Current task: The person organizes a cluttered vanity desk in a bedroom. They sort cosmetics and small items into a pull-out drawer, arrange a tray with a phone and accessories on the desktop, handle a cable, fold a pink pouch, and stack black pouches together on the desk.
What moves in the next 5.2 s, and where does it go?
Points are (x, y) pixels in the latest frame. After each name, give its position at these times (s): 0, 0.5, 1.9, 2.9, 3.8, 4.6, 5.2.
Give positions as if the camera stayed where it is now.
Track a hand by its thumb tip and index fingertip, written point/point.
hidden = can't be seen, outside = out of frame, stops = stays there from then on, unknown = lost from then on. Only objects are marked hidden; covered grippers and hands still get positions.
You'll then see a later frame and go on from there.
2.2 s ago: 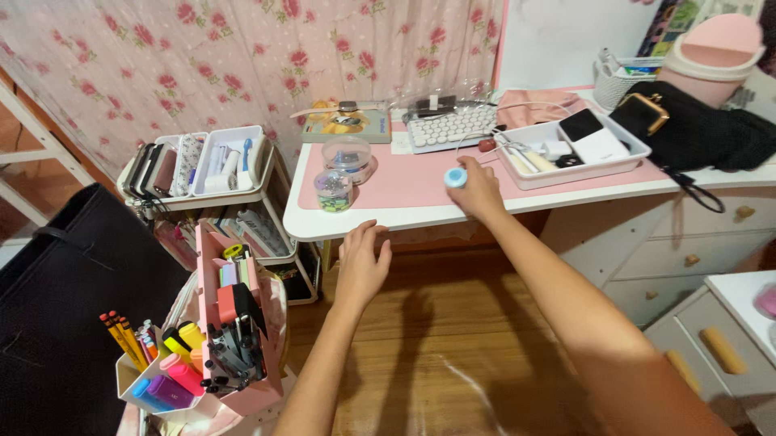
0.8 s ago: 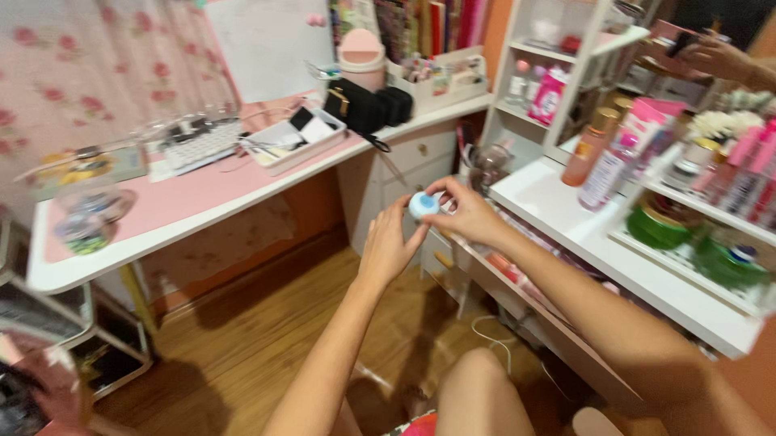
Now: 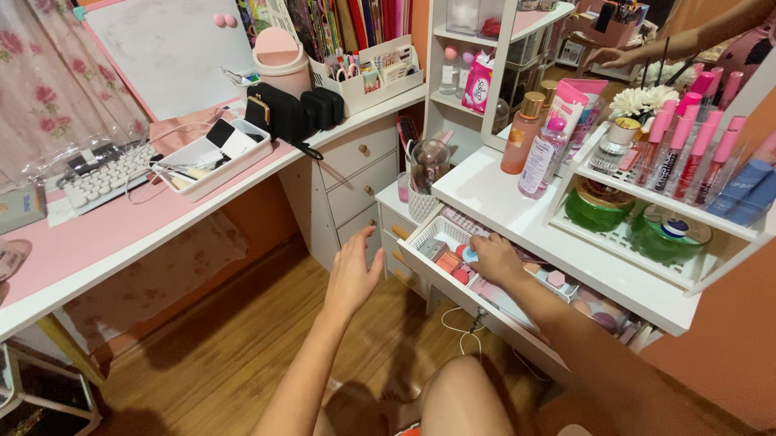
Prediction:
reddish-pink lip tint tube: hidden hidden hidden hidden (188, 228) (419, 207) (450, 237)
left hand: (382, 253)/(371, 229) (384, 254)/(376, 233) (172, 250)/(168, 246) (199, 177)/(192, 177) (194, 247)/(180, 234) (367, 246)/(365, 231) (375, 262)/(375, 252)
right hand: (470, 264)/(474, 247) (484, 252)/(482, 253) (239, 203)/(241, 200) (251, 177)/(250, 174) (266, 216)/(258, 209) (434, 201)/(432, 199) (450, 237)/(452, 233)

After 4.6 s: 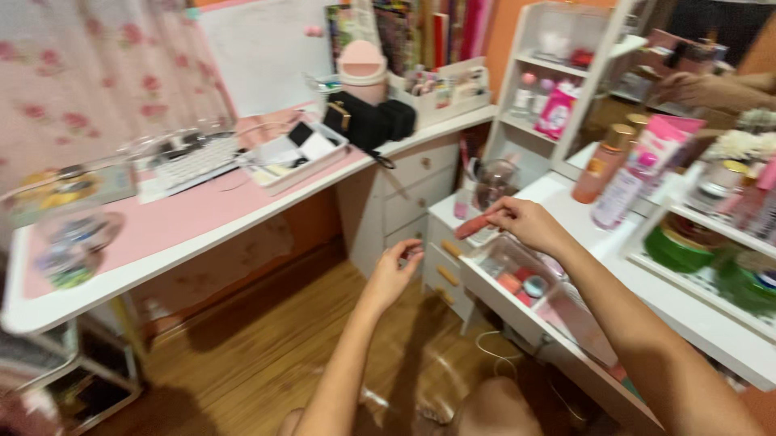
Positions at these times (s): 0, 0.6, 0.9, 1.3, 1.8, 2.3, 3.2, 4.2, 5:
small round blue-lidded jar: (533, 286) (533, 286) (533, 286) (531, 290) (528, 292) (528, 292) (528, 292) (528, 292) (516, 297)
reddish-pink lip tint tube: (475, 224) (497, 258) (497, 267) (497, 267) (496, 263) (495, 259) (499, 252) stops
left hand: (420, 257)/(418, 242) (425, 274)/(425, 264) (425, 282)/(425, 271) (446, 284)/(446, 275) (453, 284)/(452, 276) (440, 286)/(440, 276) (446, 284)/(445, 274) (437, 281)/(436, 273) (451, 291)/(449, 281)
right hand: (491, 221)/(488, 219) (496, 258)/(498, 255) (517, 261)/(512, 260) (528, 288)/(513, 282) (500, 268)/(502, 270) (491, 258)/(490, 257) (512, 312)/(514, 298) (515, 285)/(515, 284) (506, 307)/(503, 291)

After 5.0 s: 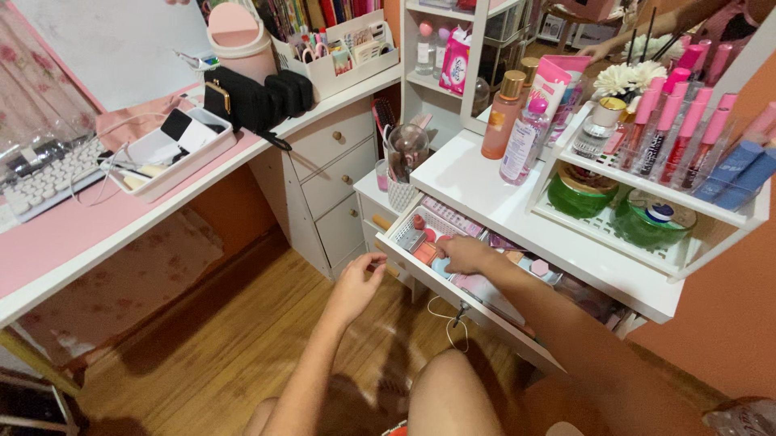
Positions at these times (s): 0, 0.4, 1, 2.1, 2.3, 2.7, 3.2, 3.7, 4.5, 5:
left hand: (383, 268)/(382, 257) (383, 267)/(382, 258) (385, 268)/(384, 258) (397, 270)/(398, 262) (402, 270)/(402, 262) (402, 277)/(403, 271) (380, 267)/(381, 262) (388, 261)/(391, 256) stops
right hand: (448, 270)/(444, 256) (448, 263)/(447, 252) (444, 278)/(449, 264) (469, 281)/(466, 275) (473, 294)/(471, 284) (474, 267)/(472, 264) (422, 243)/(430, 235) (411, 231)/(408, 229) (443, 258)/(444, 254) (455, 278)/(448, 268)

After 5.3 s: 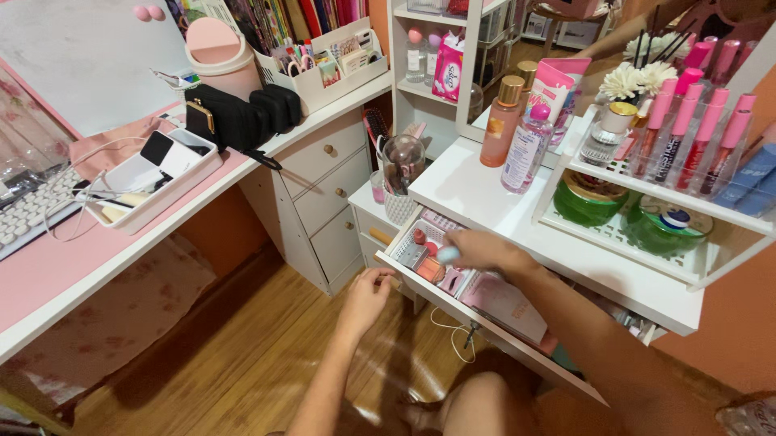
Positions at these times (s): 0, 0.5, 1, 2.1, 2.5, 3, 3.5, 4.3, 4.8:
small round blue-lidded jar: (447, 254) (436, 245) (442, 234) stops
white vanity drawer: (477, 325) (477, 325) (477, 325) (479, 313) (486, 297) (495, 270) (493, 268) (487, 297) (476, 298)
flat pink and white packet: (507, 308) (507, 308) (507, 308) (507, 308) (507, 308) (507, 308) (507, 308) (507, 308) (521, 286)
left hand: (387, 278)/(390, 272) (385, 279)/(387, 272) (398, 285)/(399, 279) (474, 293)/(474, 279) (477, 284)/(480, 281) (492, 265)/(495, 258) (484, 264)/(471, 245) (483, 296)/(487, 280) (479, 300)/(484, 285)
right hand: (451, 267)/(452, 253) (455, 258)/(444, 245) (455, 248)/(453, 246) (508, 320)/(515, 306) (517, 307)/(526, 291) (531, 285)/(550, 248) (540, 295)/(547, 272) (553, 341)/(558, 329) (541, 314)/(527, 285)

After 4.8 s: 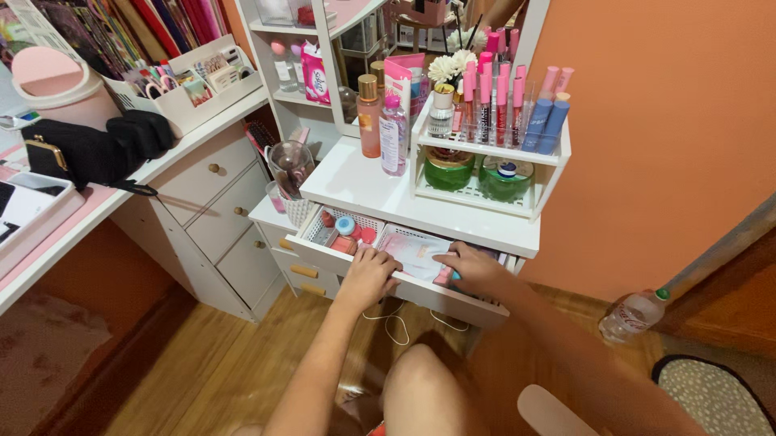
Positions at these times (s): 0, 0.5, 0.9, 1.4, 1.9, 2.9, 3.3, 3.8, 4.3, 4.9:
white vanity drawer: (394, 282) (395, 286) (393, 286) (396, 284) (395, 277) (421, 246) (424, 244) (409, 241) stops
left hand: (397, 283)/(398, 269) (413, 279)/(410, 266) (437, 276)/(432, 260) (407, 272)/(406, 270) (401, 274)/(381, 244) (415, 237)/(395, 203) (412, 228)/(396, 196) (374, 233)/(355, 209) (267, 247)/(253, 233) (8, 371)/(1, 367)
right hand: (450, 281)/(434, 259) (453, 276)/(440, 251) (454, 267)/(452, 249) (460, 280)/(459, 261) (446, 292)/(453, 281) (469, 239)/(466, 224) (468, 236)/(466, 228) (450, 234)/(457, 222) (358, 227)/(356, 222) (187, 256)/(182, 249)

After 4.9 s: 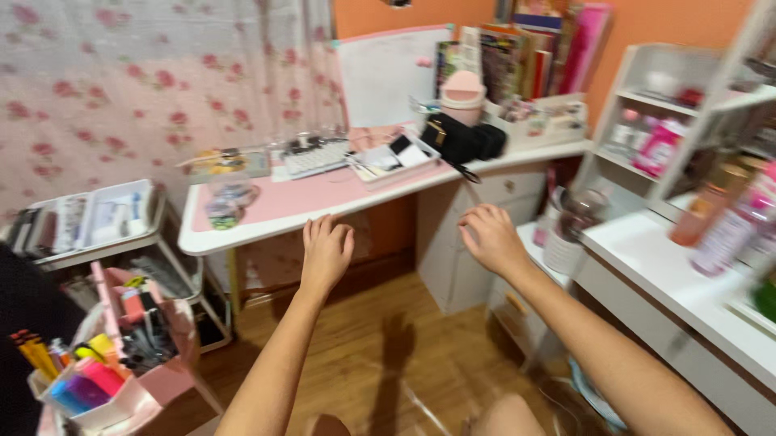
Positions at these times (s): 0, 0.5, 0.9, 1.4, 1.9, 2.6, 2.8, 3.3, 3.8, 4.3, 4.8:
white tray with phone and accessories: (393, 161) (393, 161) (405, 172) (342, 187) (328, 181) (330, 177) (330, 177) (330, 177) (330, 177) (330, 177) hidden
slim white pen: hidden hidden hidden hidden (302, 193) (298, 196) (299, 199) (321, 198) (224, 172) (111, 221) (119, 243)
left hand: (350, 235)/(348, 231) (330, 216)/(328, 213) (335, 216)/(333, 211) (316, 222)/(311, 217) (303, 233)/(298, 229) (263, 230)/(263, 224) (277, 217)/(276, 212) (286, 206)/(289, 206) (226, 174)/(236, 182) (110, 200)/(114, 207) (115, 241)/(112, 241)
right hand: (463, 232)/(464, 225) (416, 198)/(417, 183) (405, 206)/(409, 197) (336, 232)/(341, 223) (338, 217)/(334, 210) (304, 214)/(313, 215) (308, 218)/(318, 216) (336, 199)/(338, 202) (239, 183)/(237, 185) (187, 200)/(196, 207) (191, 214)/(198, 219)

